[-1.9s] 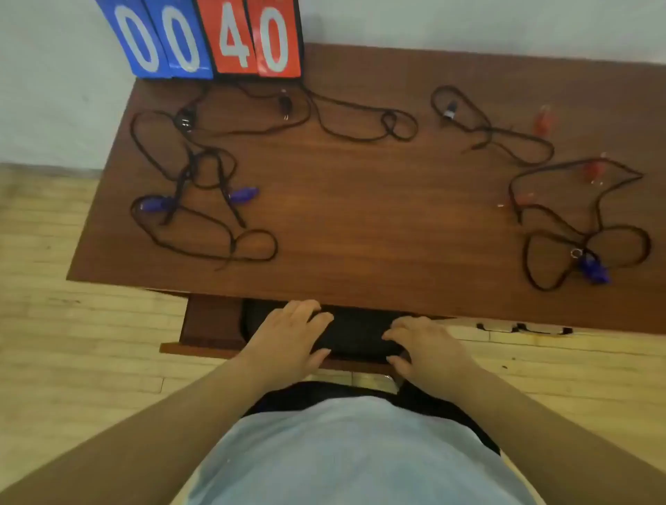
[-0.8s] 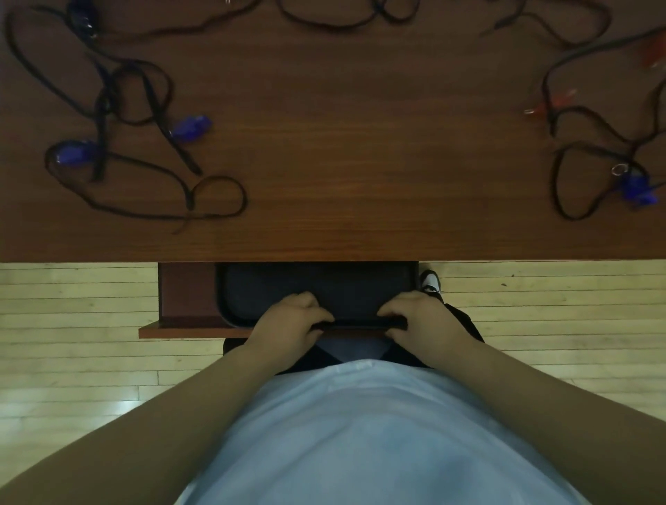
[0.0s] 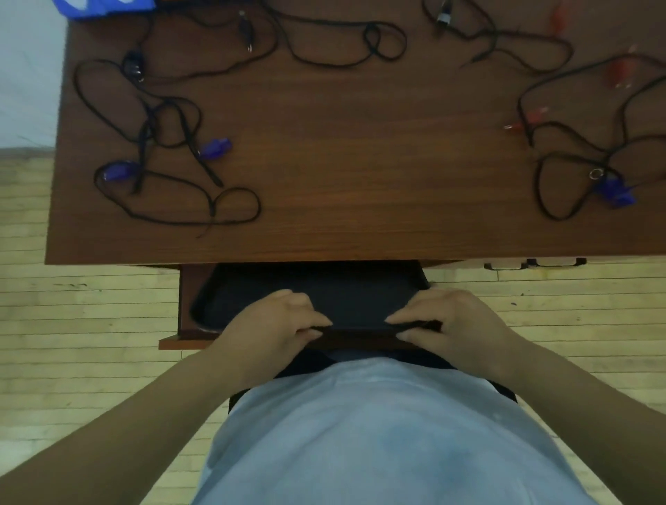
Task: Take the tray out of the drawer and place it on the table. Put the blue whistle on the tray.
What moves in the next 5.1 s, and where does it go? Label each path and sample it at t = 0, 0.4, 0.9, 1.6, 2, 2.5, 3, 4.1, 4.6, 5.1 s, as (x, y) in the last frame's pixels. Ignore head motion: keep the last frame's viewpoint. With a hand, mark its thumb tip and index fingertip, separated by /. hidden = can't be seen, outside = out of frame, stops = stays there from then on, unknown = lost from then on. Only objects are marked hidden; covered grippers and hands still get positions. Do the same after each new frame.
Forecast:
black plastic tray: (317, 293) (328, 257) (378, 122) (375, 165) stops
blue whistle: (120, 172) (120, 172) (120, 172) (120, 172) (120, 172) (120, 172) (118, 168) (301, 117) (300, 119) (296, 121)
blue whistle: (215, 149) (215, 149) (215, 149) (215, 149) (215, 149) (210, 151) (227, 149) (356, 120) (354, 115) (343, 122)
left hand: (319, 327)/(334, 318) (328, 223)/(343, 217) (386, 145)/(403, 128) (368, 220)/(370, 199) (318, 194)/(311, 167) (138, 173)/(116, 155) (123, 167)/(98, 144) (309, 125)/(310, 110) (310, 126)/(313, 103) (299, 126)/(303, 102)
right hand: (400, 334)/(386, 317) (396, 229)/(387, 214) (452, 155)/(443, 110) (422, 220)/(423, 189) (372, 199)/(372, 163) (209, 151)/(192, 131) (211, 148)/(208, 140) (337, 127)/(339, 113) (357, 133)/(359, 98) (338, 133)/(332, 113)

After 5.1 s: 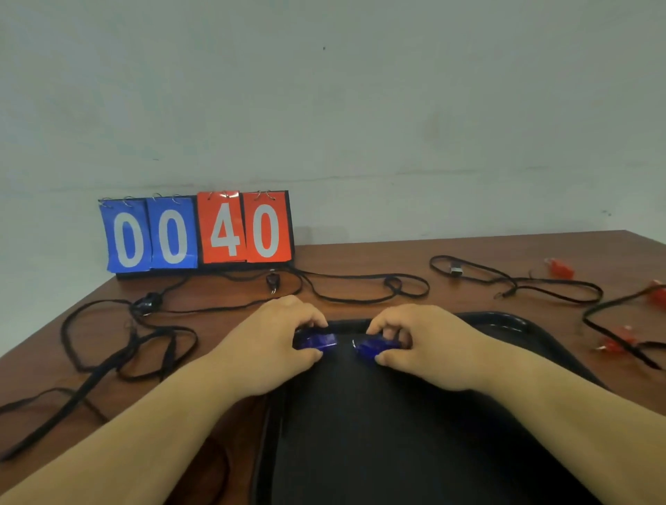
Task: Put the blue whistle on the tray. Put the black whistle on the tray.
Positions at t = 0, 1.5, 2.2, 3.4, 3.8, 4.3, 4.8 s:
blue whistle: (377, 348) (353, 343) (344, 345) (340, 337) (340, 333) (336, 339) (336, 339)
left hand: (321, 350)/(328, 322) (318, 341)/(329, 319) (322, 363)/(329, 318) (333, 348)/(328, 308) (332, 349)/(325, 313) (215, 310)/(207, 273) (160, 303)/(163, 289)
right hand: (375, 355)/(364, 332) (365, 356)/(358, 339) (355, 347)/(341, 331) (343, 339)/(345, 316) (342, 340)/(343, 308) (281, 300)/(289, 273) (263, 284)/(267, 287)

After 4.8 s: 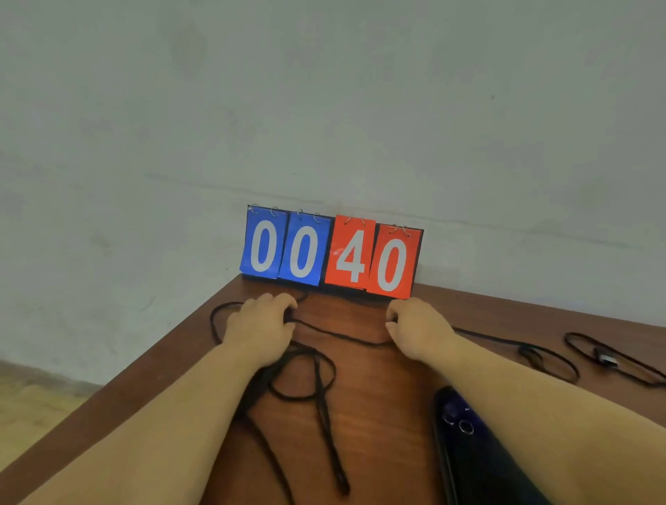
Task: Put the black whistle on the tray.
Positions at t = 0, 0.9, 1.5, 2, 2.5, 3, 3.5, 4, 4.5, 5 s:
blue whistle: (447, 401) (447, 401) (447, 401) (447, 401) (447, 401) (447, 401) (447, 401) (447, 401) (445, 393) (460, 397)
blue whistle: (462, 411) (462, 411) (462, 411) (462, 411) (462, 411) (469, 410) (476, 409) (483, 408) (464, 400) (478, 403)
black whistle: (287, 313) (298, 307) (442, 358) (558, 464) (558, 482) (550, 467) (550, 471) (546, 460) (552, 454) (522, 425)
black whistle: (394, 318) (392, 332) (515, 372) (597, 462) (589, 472) (591, 471) (589, 472) (591, 471) (587, 456) (596, 465)
left hand: (294, 319)/(295, 304) (298, 307)/(298, 301) (443, 361)/(452, 347) (588, 485)/(583, 465) (570, 503)/(578, 463) (552, 469)/(559, 463) (549, 466)/(553, 464) (548, 458)/(529, 404) (486, 424)/(483, 372) (511, 448)/(489, 375)
right hand: (388, 321)/(389, 325) (393, 342)/(384, 321) (527, 396)/(508, 367) (617, 493)/(582, 439) (604, 496)/(572, 448) (598, 491)/(569, 441) (577, 482)/(538, 414) (568, 479)/(531, 415) (552, 469)/(529, 428) (529, 436)/(514, 411)

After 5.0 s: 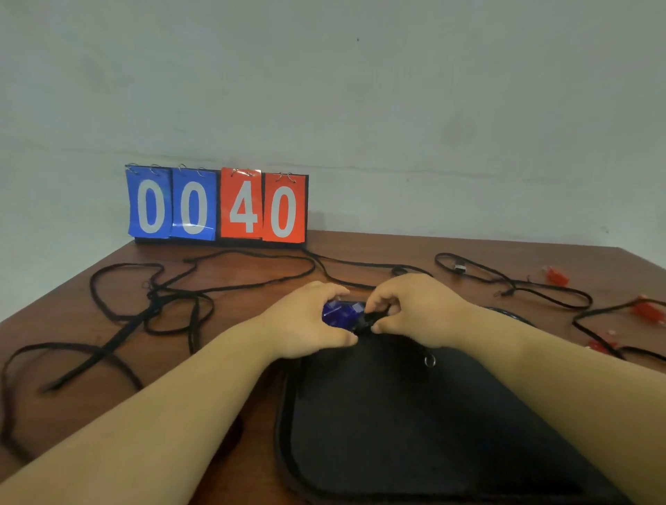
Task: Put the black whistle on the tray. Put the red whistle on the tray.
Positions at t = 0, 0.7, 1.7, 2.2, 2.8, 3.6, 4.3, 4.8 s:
black whistle: (367, 320) (365, 315) (378, 318) (373, 337) (367, 315) (366, 311) stops
black whistle: (413, 336) (421, 342) (396, 308) (398, 336) (388, 319) (386, 312) stops
left hand: (355, 337)/(349, 287) (363, 327)/(355, 285) (383, 331)/(384, 314) (391, 346)/(385, 334) (383, 325)/(363, 279) (384, 320)/(362, 283) (504, 330)/(483, 268) (635, 364)/(609, 310)
right hand: (372, 326)/(365, 311) (398, 335)/(397, 331) (399, 305)/(390, 298) (407, 346)/(398, 331) (386, 324)/(385, 288) (391, 313)/(389, 292) (574, 329)/(557, 286) (655, 359)/(628, 317)

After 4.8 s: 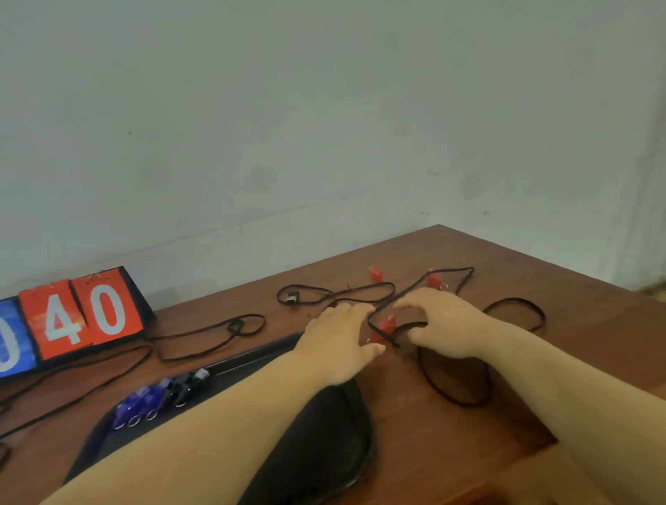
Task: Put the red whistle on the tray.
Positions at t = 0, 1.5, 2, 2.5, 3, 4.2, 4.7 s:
red whistle: (382, 331) (372, 306) (300, 292) (201, 436) (196, 434) stops
red whistle: (434, 281) (413, 289) (353, 284) (251, 397) (235, 398) (197, 381) (224, 384)
left hand: (387, 344)/(374, 302) (389, 310)/(371, 301) (302, 283)/(300, 283) (186, 449)/(189, 435) (188, 445)/(189, 423) (189, 397)/(192, 383) (214, 395)/(208, 345)
right hand: (407, 332)/(392, 302) (413, 294)/(405, 283) (347, 288)/(336, 273) (237, 410)/(231, 384) (237, 411)/(212, 391) (204, 390)/(194, 376) (225, 391)/(220, 371)

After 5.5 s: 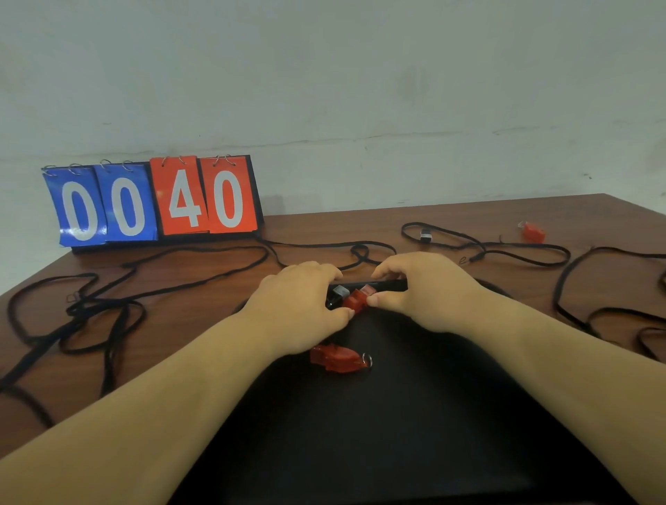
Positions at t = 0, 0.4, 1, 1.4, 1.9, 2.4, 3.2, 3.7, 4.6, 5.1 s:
red whistle: (337, 359) (337, 359) (337, 359) (340, 352) (348, 306) (352, 290) (368, 288) (371, 299) (383, 301) (376, 295)
left hand: (357, 306)/(346, 272) (354, 306)/(345, 272) (341, 325)/(339, 310) (329, 352)/(330, 347) (341, 291)/(345, 287) (344, 279)/(343, 277) (358, 322)/(368, 285) (368, 319)/(371, 291) (395, 309)/(385, 286) (388, 304)/(369, 267)
right hand: (363, 295)/(368, 280) (363, 296)/(364, 284) (358, 346)/(362, 338) (353, 360)/(352, 353) (357, 333)/(363, 305) (356, 318)/(335, 256) (365, 308)/(361, 269) (375, 281)/(377, 281) (404, 302)/(389, 279) (397, 286)/(396, 266)

